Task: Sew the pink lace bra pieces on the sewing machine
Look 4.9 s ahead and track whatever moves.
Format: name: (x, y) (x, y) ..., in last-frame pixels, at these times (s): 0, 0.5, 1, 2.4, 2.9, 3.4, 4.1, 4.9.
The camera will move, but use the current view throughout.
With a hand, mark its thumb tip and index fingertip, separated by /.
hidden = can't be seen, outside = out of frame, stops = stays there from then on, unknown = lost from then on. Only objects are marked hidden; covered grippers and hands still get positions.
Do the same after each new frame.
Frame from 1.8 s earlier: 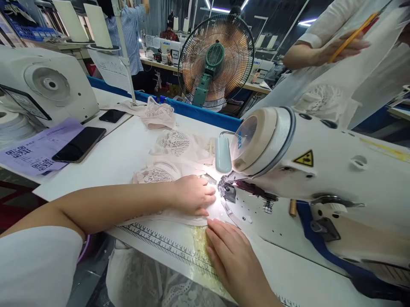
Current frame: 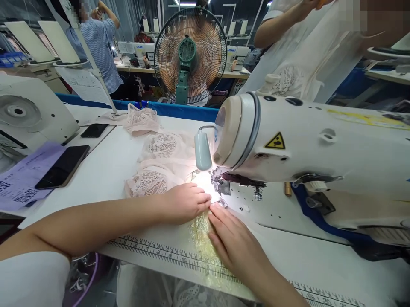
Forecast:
pink lace bra: (164, 165) (166, 161) (169, 158) (164, 161) (174, 132) stops
pink lace bra: (167, 292) (167, 292) (167, 292) (167, 292) outside (209, 276) (158, 180) (160, 175)
left hand: (206, 210)/(209, 207) (207, 199)/(209, 198) (203, 199)/(208, 200) (155, 189)/(156, 178) outside/(146, 303) outside/(157, 273) (196, 215)/(198, 214) (210, 214)/(208, 197)

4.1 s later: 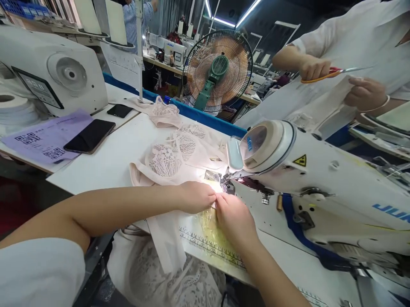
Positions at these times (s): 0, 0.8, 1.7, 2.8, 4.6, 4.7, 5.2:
pink lace bra: (168, 171) (173, 166) (177, 161) (181, 155) (183, 154) (183, 158) (181, 160)
left hand: (209, 206)/(209, 205) (218, 208)/(217, 194) (211, 199)/(215, 197) (206, 173)/(205, 174) (219, 181)/(217, 183) (214, 195)/(218, 193) (216, 200)/(212, 192)
right hand: (221, 204)/(217, 209) (221, 234)/(217, 221) (218, 221)/(214, 207) (182, 233)/(186, 221) (204, 207)/(200, 195) (205, 209)/(201, 200) (215, 230)/(216, 212)

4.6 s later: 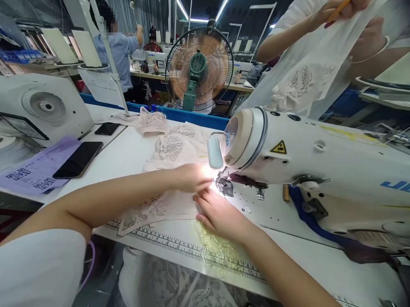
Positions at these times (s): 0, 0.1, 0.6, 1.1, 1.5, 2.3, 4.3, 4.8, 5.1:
pink lace bra: (170, 162) (171, 165) (170, 168) (169, 167) (170, 165) (171, 164) (182, 137) stops
pink lace bra: (170, 280) (170, 280) (170, 280) (170, 280) (170, 280) (170, 280) outside (161, 242) (148, 186)
left hand: (211, 183)/(210, 185) (207, 199)/(211, 196) (211, 204)/(208, 195) (213, 202)/(208, 197) (214, 202)/(210, 195) (210, 206)/(209, 202) outside (132, 218)/(146, 207) (130, 165)/(136, 158)
right hand: (199, 214)/(194, 202) (200, 215)/(196, 206) (211, 239)/(212, 218) (212, 236)/(214, 216) (212, 234)/(214, 214) (207, 221)/(211, 202) unknown

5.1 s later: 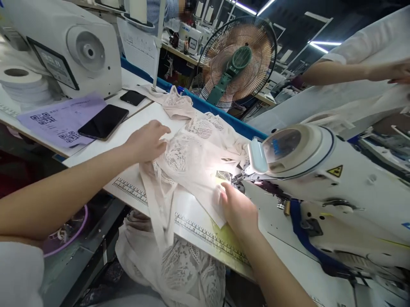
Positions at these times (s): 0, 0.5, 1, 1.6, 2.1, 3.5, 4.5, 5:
pink lace bra: (179, 166) (183, 166) (183, 164) (187, 160) (188, 157) (192, 160) (194, 168) (190, 169)
left hand: (165, 141)/(169, 136) (223, 207)/(219, 197) (230, 200)/(223, 186) (230, 192)/(224, 193) (223, 193)/(224, 195) (166, 158)/(173, 155) (212, 155)/(209, 157) unknown
right hand: (225, 194)/(220, 191) (233, 216)/(226, 213) (231, 227)/(226, 214) (225, 212)/(223, 196) (234, 217)/(226, 207) (214, 251)/(197, 233) (231, 201)/(226, 205) (214, 193)/(211, 196)

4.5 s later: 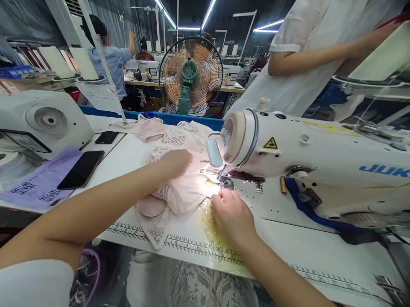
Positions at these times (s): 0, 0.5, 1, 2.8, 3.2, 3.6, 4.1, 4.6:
pink lace bra: (176, 183) (174, 185) (171, 177) (170, 176) (170, 174) stops
right hand: (217, 204)/(214, 210) (200, 202)/(198, 206) (197, 216)/(197, 220) (217, 225)/(219, 207) (219, 226)/(219, 211) (217, 229)/(216, 213) (217, 226)/(217, 209) (218, 225)/(217, 208)

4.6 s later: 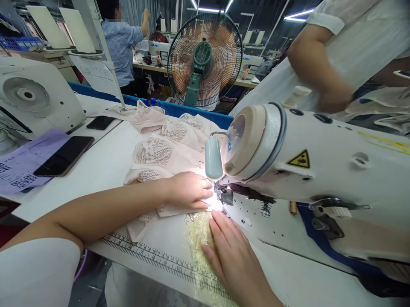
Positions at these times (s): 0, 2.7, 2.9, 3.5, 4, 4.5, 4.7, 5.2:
pink lace bra: (159, 171) (169, 137) stops
pink lace bra: (151, 290) (209, 282) (160, 206) (159, 184) (159, 181) (160, 177) (158, 174) (158, 173)
right hand: (205, 244)/(208, 221) outside/(237, 256) (196, 218)/(195, 208) (209, 240)/(205, 232) (213, 251)/(205, 234) (207, 238)/(199, 224) (206, 235)/(198, 216) (209, 241)/(201, 225)

